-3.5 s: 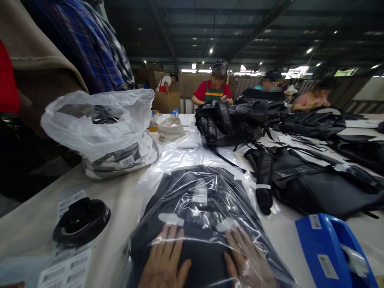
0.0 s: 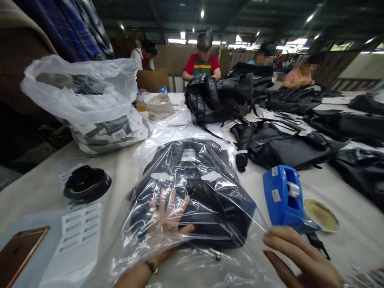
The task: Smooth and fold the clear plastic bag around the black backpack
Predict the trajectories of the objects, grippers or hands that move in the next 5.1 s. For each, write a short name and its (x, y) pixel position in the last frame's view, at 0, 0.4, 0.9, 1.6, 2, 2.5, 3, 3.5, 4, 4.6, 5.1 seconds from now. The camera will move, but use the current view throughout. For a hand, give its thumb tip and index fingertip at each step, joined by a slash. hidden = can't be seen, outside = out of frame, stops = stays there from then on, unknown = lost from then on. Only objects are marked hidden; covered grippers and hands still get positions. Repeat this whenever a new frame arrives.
left hand: (191, 223)/(188, 198) (191, 228)/(181, 197) (123, 239)/(114, 221) (146, 256)/(161, 240) (154, 272)/(156, 276) (175, 245)/(182, 223) (177, 249)/(184, 221) (178, 255)/(183, 222) stops
right hand: (261, 249)/(251, 237) (202, 246)/(187, 224) (205, 275)/(188, 227) (214, 259)/(189, 228) (213, 255)/(190, 228) (212, 258)/(190, 232) (243, 284)/(228, 270) (246, 282)/(235, 276) outside/(220, 282) outside/(223, 279) outside/(223, 280)

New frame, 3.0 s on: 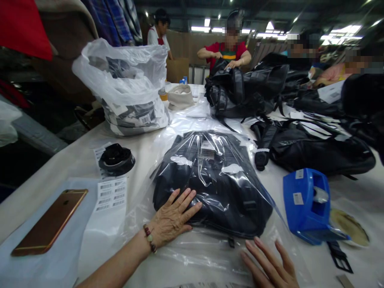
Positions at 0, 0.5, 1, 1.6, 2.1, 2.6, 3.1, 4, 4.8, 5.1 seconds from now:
clear plastic bag: (209, 198) (208, 197) (208, 197) (207, 196) (208, 195) (208, 189) (207, 186) stops
right hand: (256, 270)/(241, 255) (259, 268)/(248, 261) (245, 281)/(232, 263) (245, 275)/(235, 261) (252, 276)/(236, 262) (242, 237)/(241, 242) (251, 238)/(247, 241) (266, 227)/(266, 237) (268, 227)/(269, 236) (291, 231)/(289, 234)

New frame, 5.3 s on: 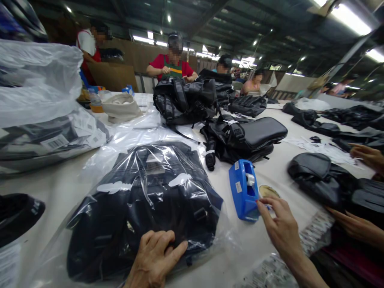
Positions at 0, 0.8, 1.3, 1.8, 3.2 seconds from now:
strip of clear tape: hidden (262, 207) (262, 222) hidden (185, 230)
left hand: (171, 248)/(186, 244) (169, 247)/(186, 243) (166, 247)/(186, 244) (171, 250)/(183, 245) (169, 251)/(178, 245)
right hand: (257, 204)/(258, 204) (268, 208)/(267, 212) (261, 221)/(261, 225) unknown

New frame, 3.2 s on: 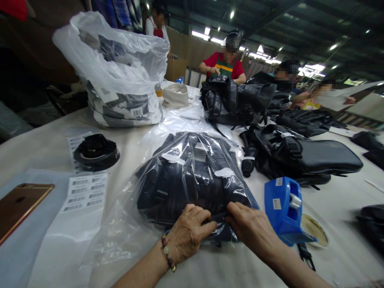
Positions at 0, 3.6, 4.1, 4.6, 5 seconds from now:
black backpack: (195, 187) hidden (203, 193) (192, 191) (178, 190)
clear plastic bag: (193, 189) hidden (202, 192) (192, 191) (178, 190)
strip of clear tape: hidden (303, 239) (249, 231) (192, 223) (140, 215)
right hand: (232, 215)/(231, 219) (303, 244)/(297, 248) unknown

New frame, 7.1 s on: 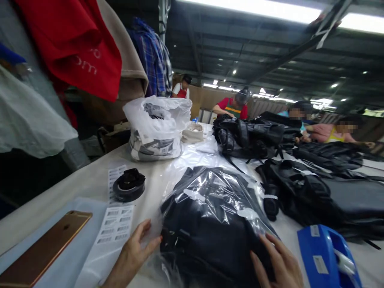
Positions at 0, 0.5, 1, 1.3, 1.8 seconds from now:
black backpack: (215, 232) (216, 230) (231, 235) (220, 231) (218, 223)
clear plastic bag: (215, 228) (217, 224) (231, 228) (220, 223) (218, 217)
left hand: (155, 233)/(149, 220) (175, 230)/(171, 231) (180, 217)/(172, 195) (210, 189)/(206, 177) (208, 196)/(212, 184)
right hand: (257, 256)/(260, 237) (266, 247)/(277, 230) (275, 219)/(274, 201) (230, 191)/(234, 182) (224, 200)/(226, 188)

